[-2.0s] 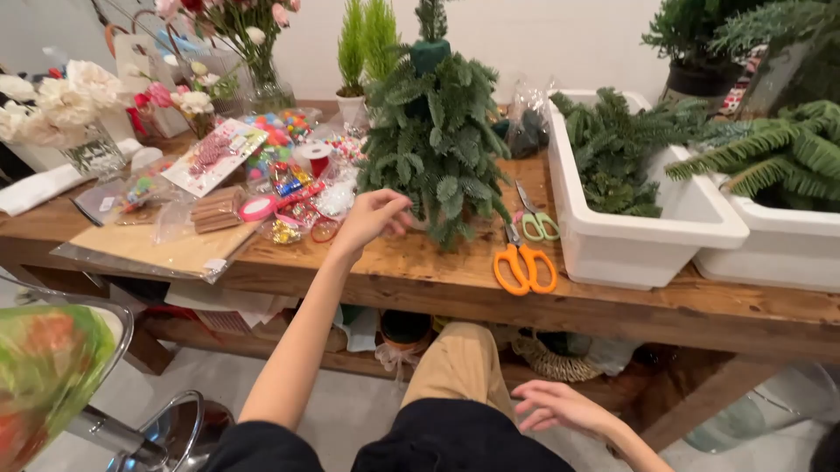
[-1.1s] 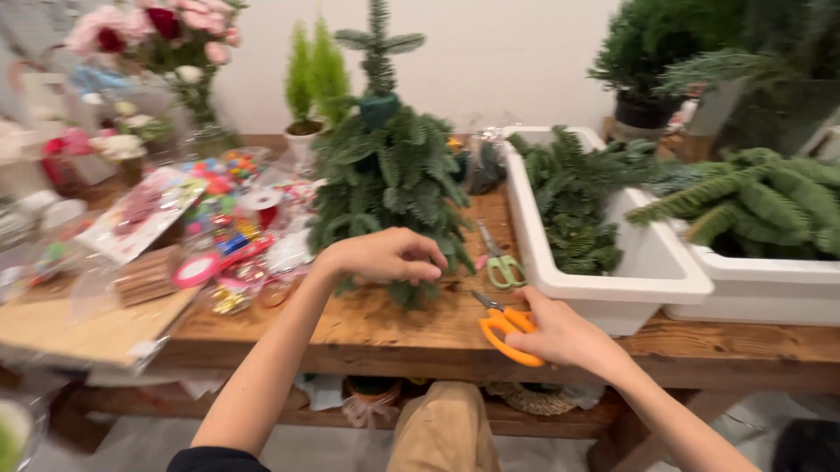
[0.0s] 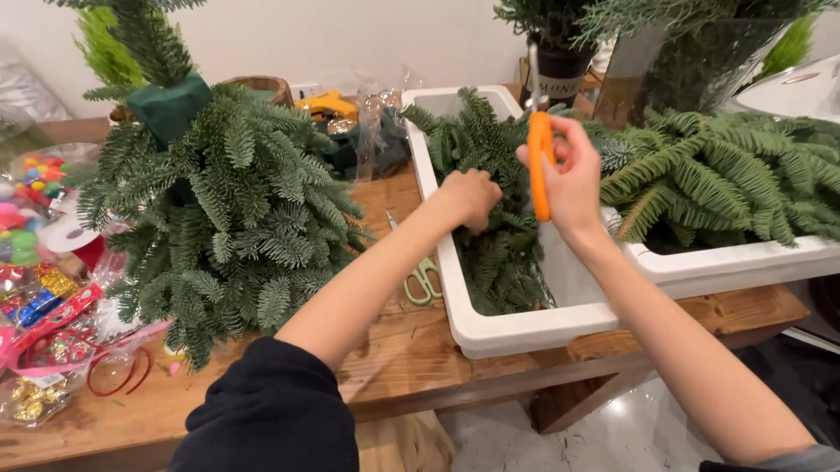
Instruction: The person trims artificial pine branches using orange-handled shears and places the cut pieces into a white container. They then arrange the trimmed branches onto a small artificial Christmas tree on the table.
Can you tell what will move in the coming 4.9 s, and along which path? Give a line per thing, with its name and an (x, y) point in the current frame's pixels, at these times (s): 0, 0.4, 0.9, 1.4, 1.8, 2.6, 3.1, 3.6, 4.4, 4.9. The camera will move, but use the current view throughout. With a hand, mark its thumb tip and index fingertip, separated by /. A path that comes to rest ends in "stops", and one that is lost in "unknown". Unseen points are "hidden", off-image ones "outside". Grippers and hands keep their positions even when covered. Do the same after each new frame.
orange-handled shears: (538, 138) (553, 135) (614, 125) (581, 135) (632, 136) (617, 137) (645, 142) (639, 140) (630, 136) (631, 136)
dark green fir branch: (466, 131) (466, 131) (466, 131) (466, 131) (466, 131) (480, 120) (481, 101) (468, 114) stops
left hand: (475, 233)/(485, 202) (490, 243)/(491, 217) (523, 158)/(503, 146) (497, 175)/(515, 142) (499, 202)/(520, 167) (474, 145)/(467, 130) (459, 128)/(449, 110) (494, 216)/(524, 194) (506, 198)/(513, 188) (508, 148)/(498, 155)
right hand: (516, 147)/(539, 117) (531, 139)/(549, 117) (595, 119)/(608, 109) (552, 134)/(573, 127) (608, 118)/(621, 120) (591, 120)/(599, 125) (631, 116)/(634, 127) (626, 112)/(632, 121) (614, 114)/(618, 120) (615, 114)/(621, 119)

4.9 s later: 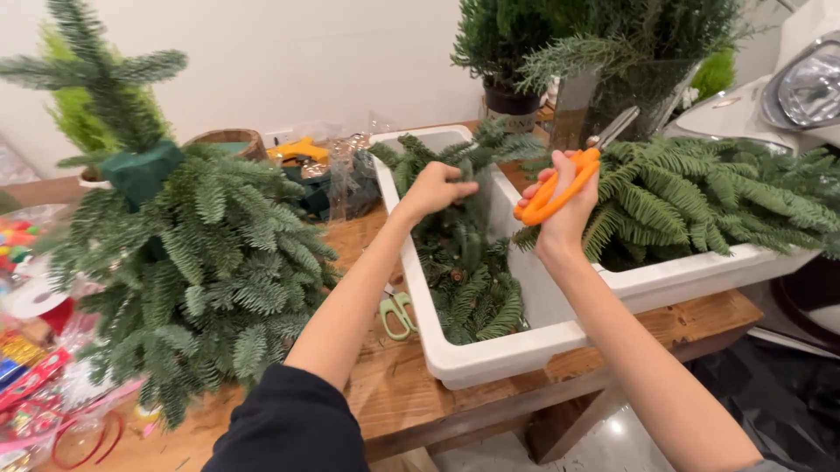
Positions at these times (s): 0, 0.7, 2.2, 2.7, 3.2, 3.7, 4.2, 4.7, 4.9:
orange-handled shears: (575, 170) (524, 223) (534, 257) (538, 267) (546, 257) (545, 256) (535, 268) (347, 450) (367, 397)
forked blue-green fir sprig: (466, 190) (430, 189) (441, 188) (453, 193) (444, 190) (448, 186) (445, 202) outside outside
left hand: (472, 185)/(464, 192) (428, 182)/(417, 178) (452, 189)/(442, 176) (463, 200)/(455, 189) (446, 196)/(444, 176) (463, 197)/(454, 181) (441, 218)/(452, 205) (13, 145)/(9, 120) (15, 181)/outside
right hand: (560, 152)/(566, 156) (499, 190)/(496, 207) (491, 282)/(532, 232) (499, 282)/(532, 265) (512, 252)/(548, 268) (505, 249)/(546, 270) (492, 276)/(531, 270) outside/(358, 434) (354, 424)/(386, 391)

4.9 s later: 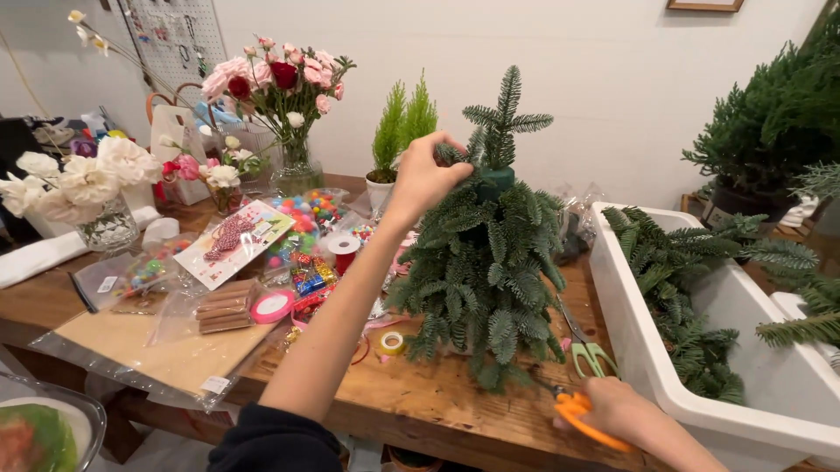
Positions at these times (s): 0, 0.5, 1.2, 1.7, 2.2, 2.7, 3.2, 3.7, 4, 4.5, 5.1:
forked blue-green fir sprig: (459, 153) (474, 183) (488, 187) (483, 187) (495, 197) (501, 204) (500, 216) (493, 212) (493, 219) (476, 270) (463, 254)
left hand: (469, 169)/(465, 156) (476, 187)/(468, 184) (482, 181)/(479, 188) (444, 178)/(476, 161) (483, 199)/(484, 191) (491, 186)/(486, 198) (494, 197)/(485, 204) (487, 194)/(482, 197) (466, 204)/(487, 195) (460, 254)/(470, 253) (449, 235)/(464, 234)
right hand: (551, 428)/(583, 416) (564, 409)/(589, 409) (501, 192)/(503, 187) (508, 183)/(503, 181) (508, 189)/(501, 189) (537, 143)/(528, 148) (516, 161)/(511, 158) (504, 170)/(514, 156) (489, 189)/(502, 161) (495, 180)/(512, 159) (463, 253)/(450, 267)

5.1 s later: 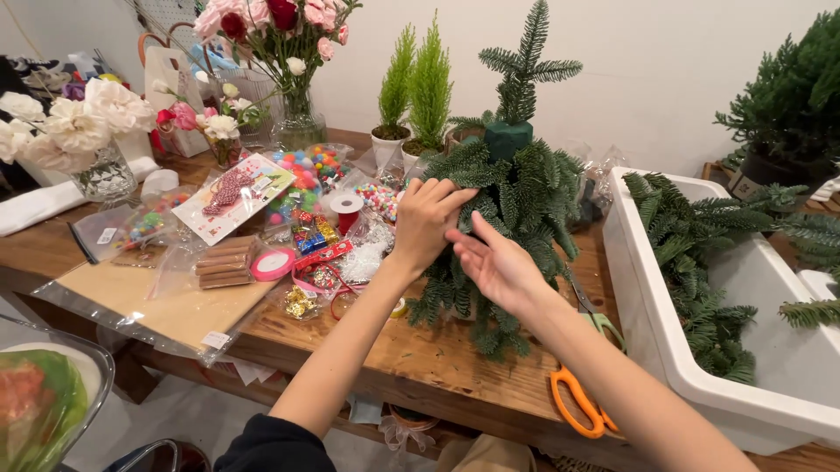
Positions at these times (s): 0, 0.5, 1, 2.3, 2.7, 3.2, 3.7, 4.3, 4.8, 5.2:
forked blue-green fir sprig: (472, 216) (458, 219) (453, 217) (503, 84) (500, 74) (507, 87) (505, 82) (509, 89) (513, 94) (517, 95)
left hand: (458, 196)/(474, 195) (453, 200)/(457, 213) (461, 198)/(462, 225) (520, 111)/(501, 91) (507, 104)/(495, 99) (504, 91)/(500, 85) (506, 88)/(502, 82) (509, 95)/(505, 96) (512, 99)/(508, 102) (514, 104)/(510, 107)
right hand: (473, 215)/(458, 230) (465, 211)/(458, 222) (484, 235)/(479, 250) (508, 105)/(505, 108) (541, 111)/(540, 104) (523, 126)/(538, 107) (521, 134)/(528, 121) stops

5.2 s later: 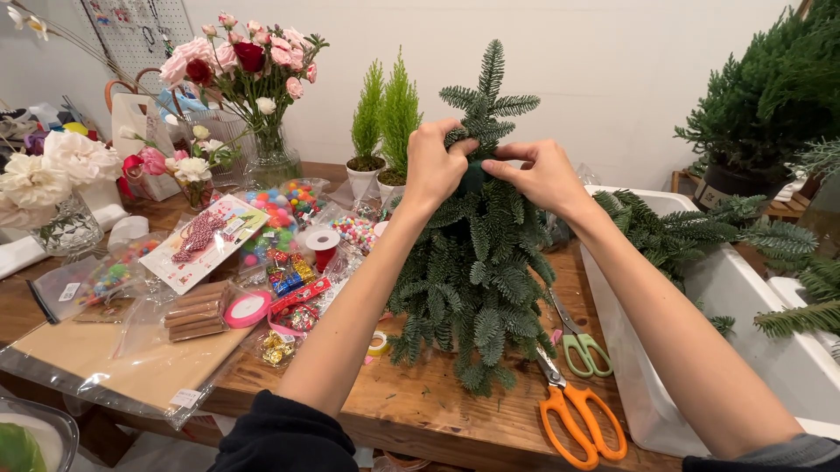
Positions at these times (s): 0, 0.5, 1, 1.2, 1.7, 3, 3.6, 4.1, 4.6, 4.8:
orange-handled shears: (574, 408) (574, 408) (574, 408) (574, 408) (574, 408) (557, 405) (758, 335) outside stops
thin green fir sprig: hidden hidden hidden hidden hidden hidden hidden hidden (686, 326) (717, 287)
left hand: (475, 138)/(472, 141) (468, 143)/(463, 143) (472, 145)/(464, 144) (481, 146)/(472, 144) (478, 146)/(471, 141) (398, 110)/(408, 108) (695, 263)/(699, 263) (710, 378)/(731, 327) (725, 311)/(715, 319) (706, 281)/(723, 296)
right hand: (486, 167)/(491, 155) (484, 166)/(491, 153) (482, 167)/(489, 154) (482, 167)/(489, 153) (479, 167)/(486, 153) (558, 416)/(572, 399) (756, 343)/(737, 326) (833, 322)/(829, 301) (836, 325)/(824, 308) (838, 324)/(825, 309)

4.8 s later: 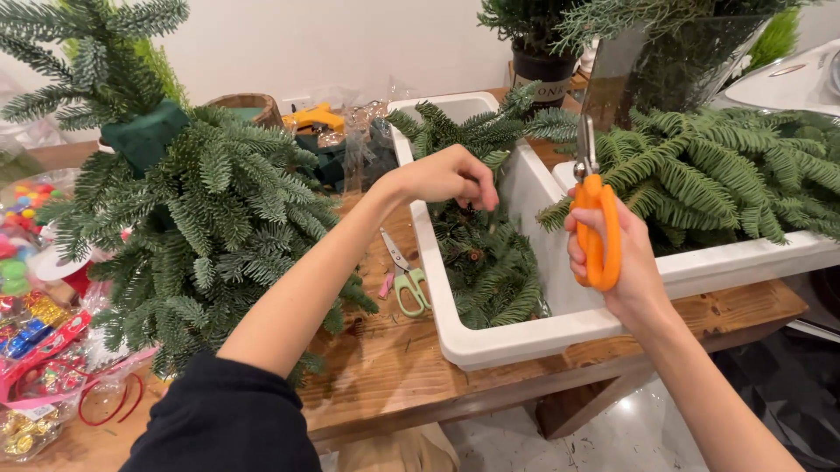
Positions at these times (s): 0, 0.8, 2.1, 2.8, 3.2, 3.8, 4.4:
orange-handled shears: (595, 210) (560, 232) (568, 228) (611, 215) (587, 227) (560, 238) (558, 244)
thin green fir sprig: (488, 197) (473, 160) hidden hidden hidden hidden hidden
green fir sprig: hidden hidden hidden (467, 224) (472, 189) (487, 200) (509, 200)
left hand: (479, 193)/(494, 205) (458, 153)/(485, 148) (481, 340)/(534, 294) (484, 213)/(501, 175) (499, 158)/(490, 123) (518, 189)/(513, 122) (517, 180)/(494, 168)
right hand: (574, 211)/(569, 196) (537, 217)/(527, 217) (542, 210)/(544, 212) (608, 184)/(582, 199) (584, 197)/(558, 203) (552, 206)/(526, 230) (544, 191)/(528, 245)

